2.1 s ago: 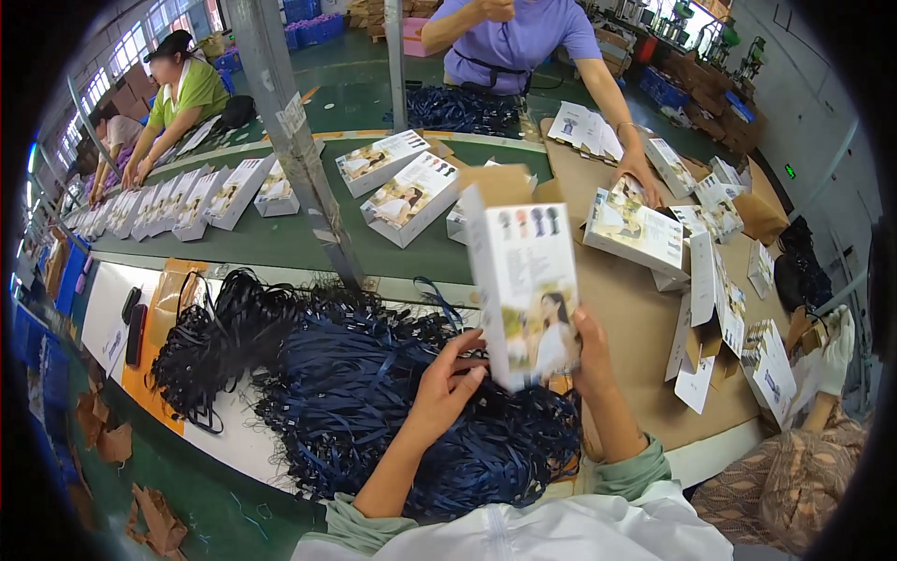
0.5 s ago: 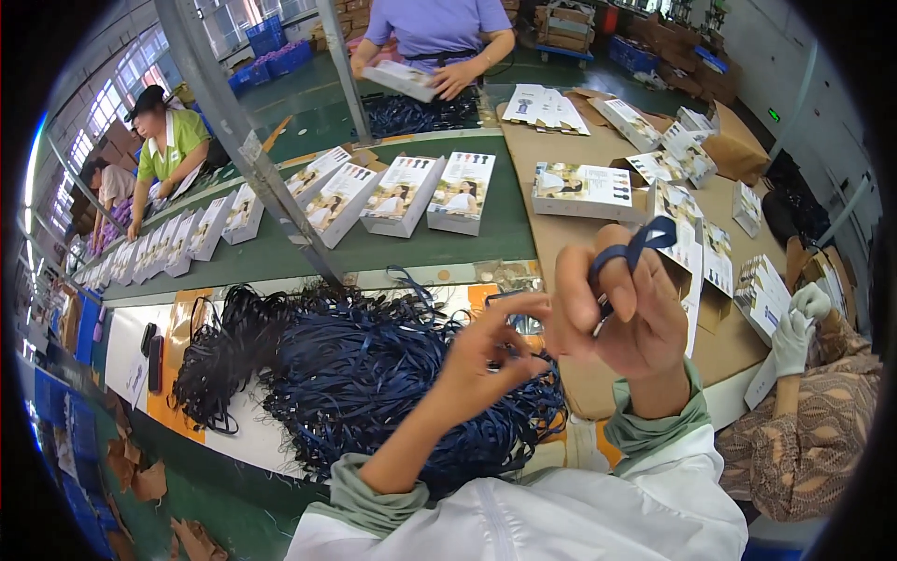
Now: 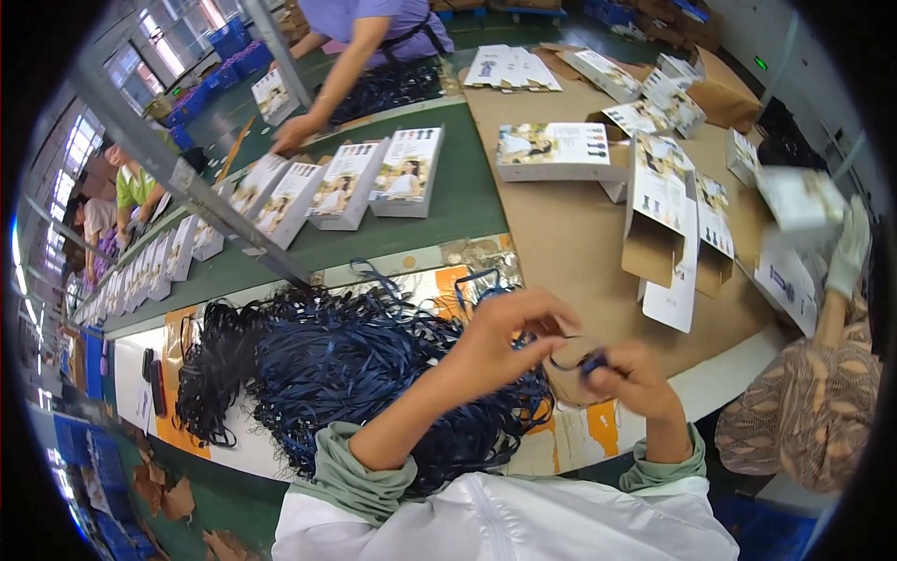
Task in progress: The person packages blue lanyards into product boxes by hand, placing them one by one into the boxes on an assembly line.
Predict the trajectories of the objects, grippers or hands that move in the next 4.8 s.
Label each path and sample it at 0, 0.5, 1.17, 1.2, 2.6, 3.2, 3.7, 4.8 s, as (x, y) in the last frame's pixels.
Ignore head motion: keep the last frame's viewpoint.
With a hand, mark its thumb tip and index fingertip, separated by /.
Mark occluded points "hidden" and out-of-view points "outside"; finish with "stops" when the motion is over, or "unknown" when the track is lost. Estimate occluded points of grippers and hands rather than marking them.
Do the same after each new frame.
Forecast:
white printed fan box: (656, 203) (656, 203) (529, 284) (511, 291) (441, 128) (440, 141) stops
blue lanyard: (589, 365) (717, 298) (651, 254) (584, 271) hidden hidden hidden hidden
blue lanyard: hidden hidden hidden hidden hidden (297, 337) (558, 333) (652, 280)
left hand: (557, 340)/(570, 322) (630, 273)/(615, 250) (523, 211)/(499, 221) (510, 217)/(486, 226) (415, 369)/(420, 362) (228, 292)/(210, 276) (532, 335)/(566, 327) (568, 216)/(565, 178)
right hand: (600, 373)/(592, 387) (708, 297)/(696, 299) (637, 288)/(620, 245) (593, 305)/(585, 258) (464, 128)/(472, 128) (467, 425)/(429, 421) (690, 188)/(612, 215) (666, 248)/(654, 257)

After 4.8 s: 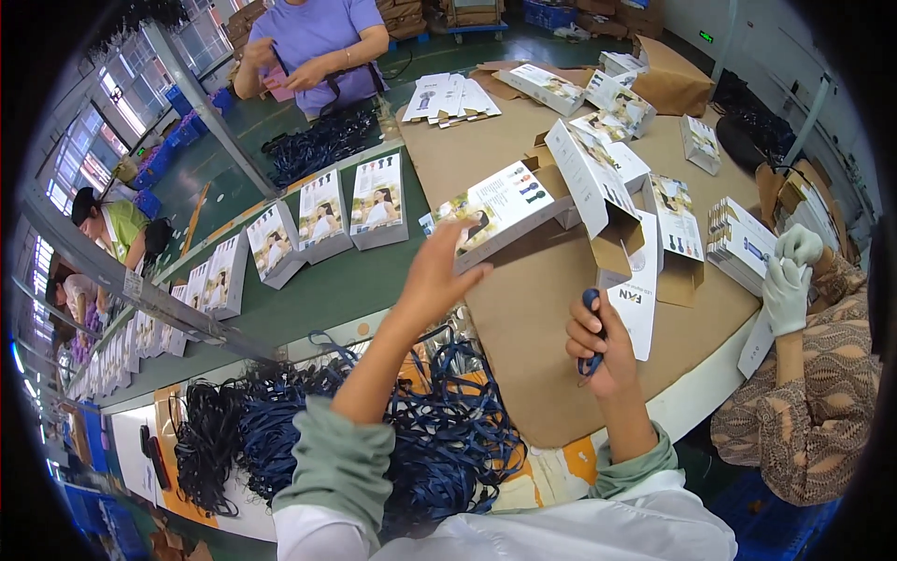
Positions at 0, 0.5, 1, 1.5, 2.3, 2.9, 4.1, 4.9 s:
white printed fan box: (498, 212) (488, 238) (453, 307) (417, 196) (336, 232) stops
white printed fan box: (596, 189) (596, 189) (596, 189) (596, 189) (596, 189) (596, 189) (564, 337) (557, 385)
blue lanyard: (590, 334) (600, 253) hidden hidden hidden hidden hidden hidden
blue lanyard: hidden hidden hidden hidden (636, 292) (589, 295) (737, 209) hidden
left hand: (489, 275)/(480, 232) (468, 288)/(457, 224) (448, 373)/(412, 311) (436, 207)/(391, 195) (548, 340)/(574, 360) (513, 276)/(523, 290) (526, 287)/(514, 285) (524, 316)/(522, 311)
right hand: (605, 293)/(590, 308) (607, 258)/(592, 258) (523, 262)/(509, 241) (489, 415)/(485, 402) (738, 193)/(730, 197) (663, 300)/(638, 323) (780, 81)/(782, 73) (636, 340)/(599, 323)

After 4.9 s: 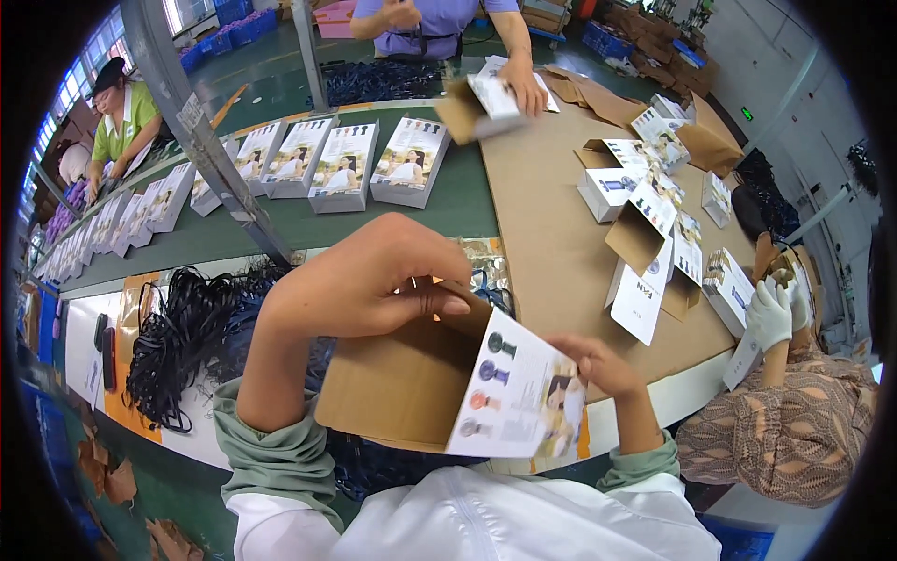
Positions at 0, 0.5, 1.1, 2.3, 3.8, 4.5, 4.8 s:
white printed fan box: (469, 386) (500, 213) (410, 160) (334, 163) stops
white printed fan box: hidden hidden hidden hidden (707, 217) (646, 300) (560, 294)
blue lanyard: hidden hidden hidden (737, 246) (669, 369) (737, 258) hidden
left hand: (448, 303)/(447, 297) (395, 326)/(395, 299) (405, 365)/(410, 359) (615, 308)/(631, 288) (690, 285)/(711, 272) (590, 223)/(575, 226) (506, 213)/(495, 223)
right hand: (573, 365)/(543, 335) (552, 256)/(532, 249) (430, 185)/(443, 173) (792, 243)/(755, 224) (692, 347)/(682, 362) (774, 250)/(775, 232) (596, 304)/(602, 264)

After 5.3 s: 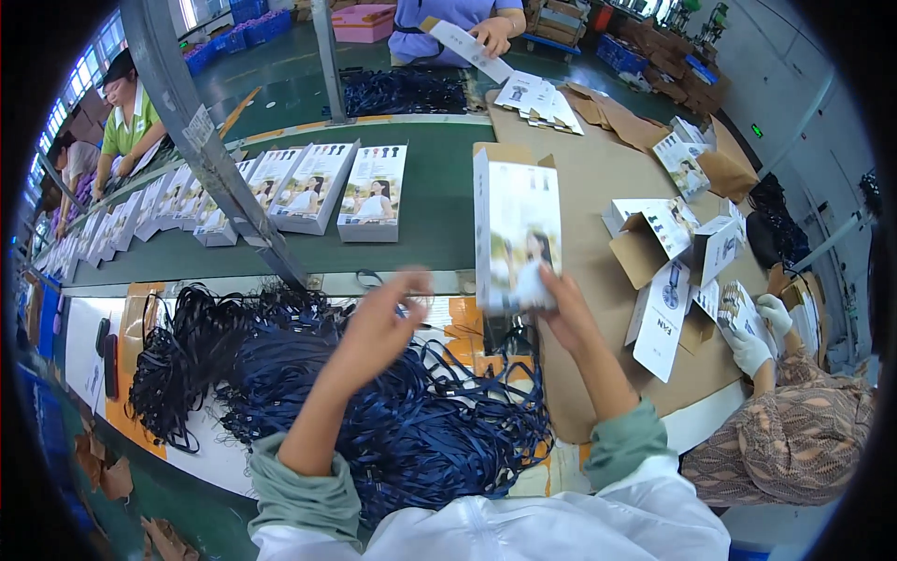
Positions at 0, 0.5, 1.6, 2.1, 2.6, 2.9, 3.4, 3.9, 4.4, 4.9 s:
white printed fan box: (516, 231) (445, 188) stops
white printed fan box: (718, 245) (718, 245) (718, 245) (718, 245) (718, 245) (718, 245) (718, 245) (646, 245) (599, 289) (549, 318)
blue lanyard: hidden hidden (728, 364) (642, 356) (717, 364) (725, 379) (676, 349) (696, 316) (767, 304) hidden
left hand: (427, 308)/(428, 280) (434, 396)/(440, 392) (633, 431)/(624, 431) (712, 263)/(704, 214) (654, 372)/(671, 342) (626, 350)/(653, 331) (585, 331)/(603, 317) (592, 310)/(629, 262) (545, 368)/(545, 310) (517, 395)/(498, 337)
right hand: (542, 268)/(527, 267) (467, 229)/(472, 217) (828, 292)/(837, 305) (570, 457)/(550, 425) (745, 345)/(734, 366) (753, 362)/(739, 384) (700, 319)/(679, 330) (720, 270)/(710, 277) (816, 259)/(797, 304) (646, 324)/(652, 306)

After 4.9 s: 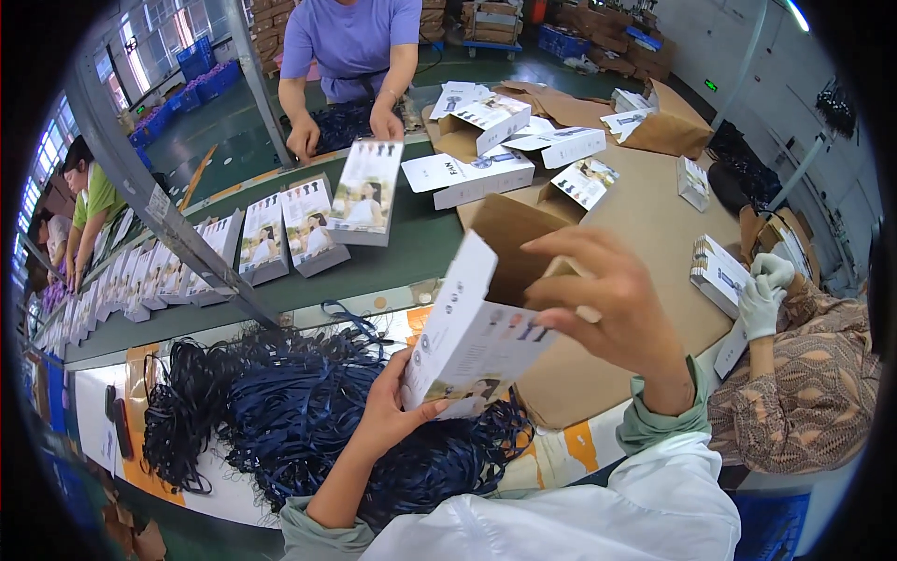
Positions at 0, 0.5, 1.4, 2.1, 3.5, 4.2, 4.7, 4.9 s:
white printed fan box: (479, 320) (440, 259) (419, 207) (391, 212) stops
white printed fan box: (579, 188) (579, 188) (579, 188) (579, 188) (579, 187) (502, 293) (457, 376) (457, 376)
blue lanyard: hidden hidden (487, 396) (617, 291) (648, 309) (663, 261) (622, 260) (602, 259)
blue lanyard: hidden hidden hidden hidden (562, 351) (605, 329) (571, 345) (549, 340)
left hand: (447, 401)/(425, 347) (412, 292)/(412, 288) (403, 220)/(408, 229) (537, 325)/(566, 329) (585, 235)/(587, 219) (444, 296)/(460, 291) (501, 360)/(504, 315) (557, 353)/(549, 307)
right hand: (546, 307)/(552, 287) (524, 301)/(523, 274) (493, 403)/(496, 397) (675, 188)/(659, 214) (666, 291)/(661, 313) (698, 241)/(685, 270) (645, 226)/(642, 255) (635, 225)/(621, 255)

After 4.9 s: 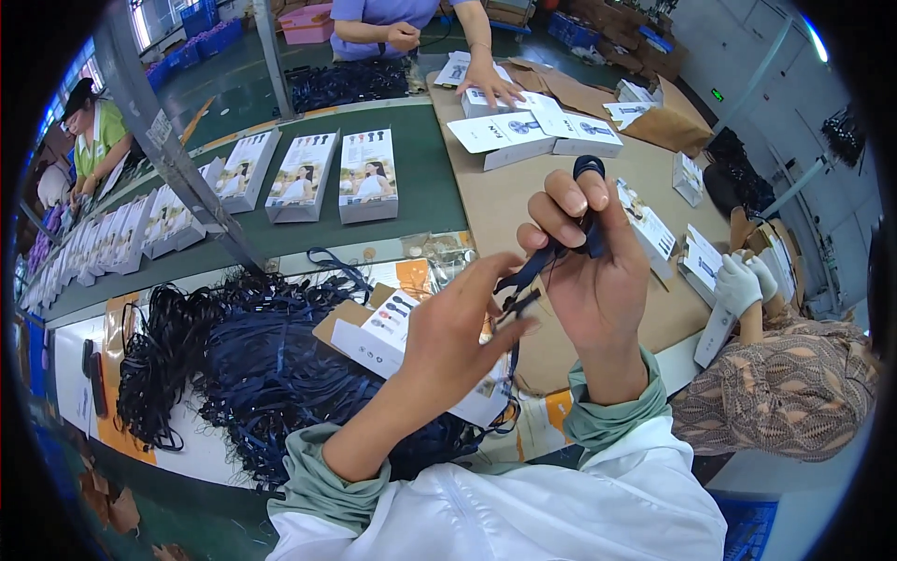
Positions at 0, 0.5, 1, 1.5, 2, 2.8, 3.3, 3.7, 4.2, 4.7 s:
white printed fan box: (406, 351) (406, 351) (406, 351) (406, 351) (406, 351) (406, 351) (406, 351) (406, 351) (424, 242) (484, 259)
blue lanyard: (582, 217) (611, 223) (599, 275) (593, 320) (557, 329) (563, 329) (574, 324) (501, 283) (504, 275) (594, 111)
blue lanyard: (516, 306) (531, 310) (471, 263) (419, 340) (479, 341) (525, 334) (537, 312) hidden hidden hidden
left hand: (524, 322)/(518, 268) (515, 293)/(514, 257) (407, 249)/(430, 272) (300, 331)/(308, 342) (428, 343)/(436, 313) (530, 324)/(523, 320) (540, 296)/(541, 304) (417, 324)/(410, 323) (421, 294)/(373, 267) (472, 293)/(435, 248)
right hand: (621, 181)/(603, 209) (656, 202)/(618, 216) (617, 258)/(596, 272) (599, 300)/(586, 316) (543, 334)/(547, 332) (545, 343)/(544, 333) (562, 331)/(558, 331) (494, 283)/(501, 289) (480, 286)/(494, 270) (621, 65)/(590, 91)

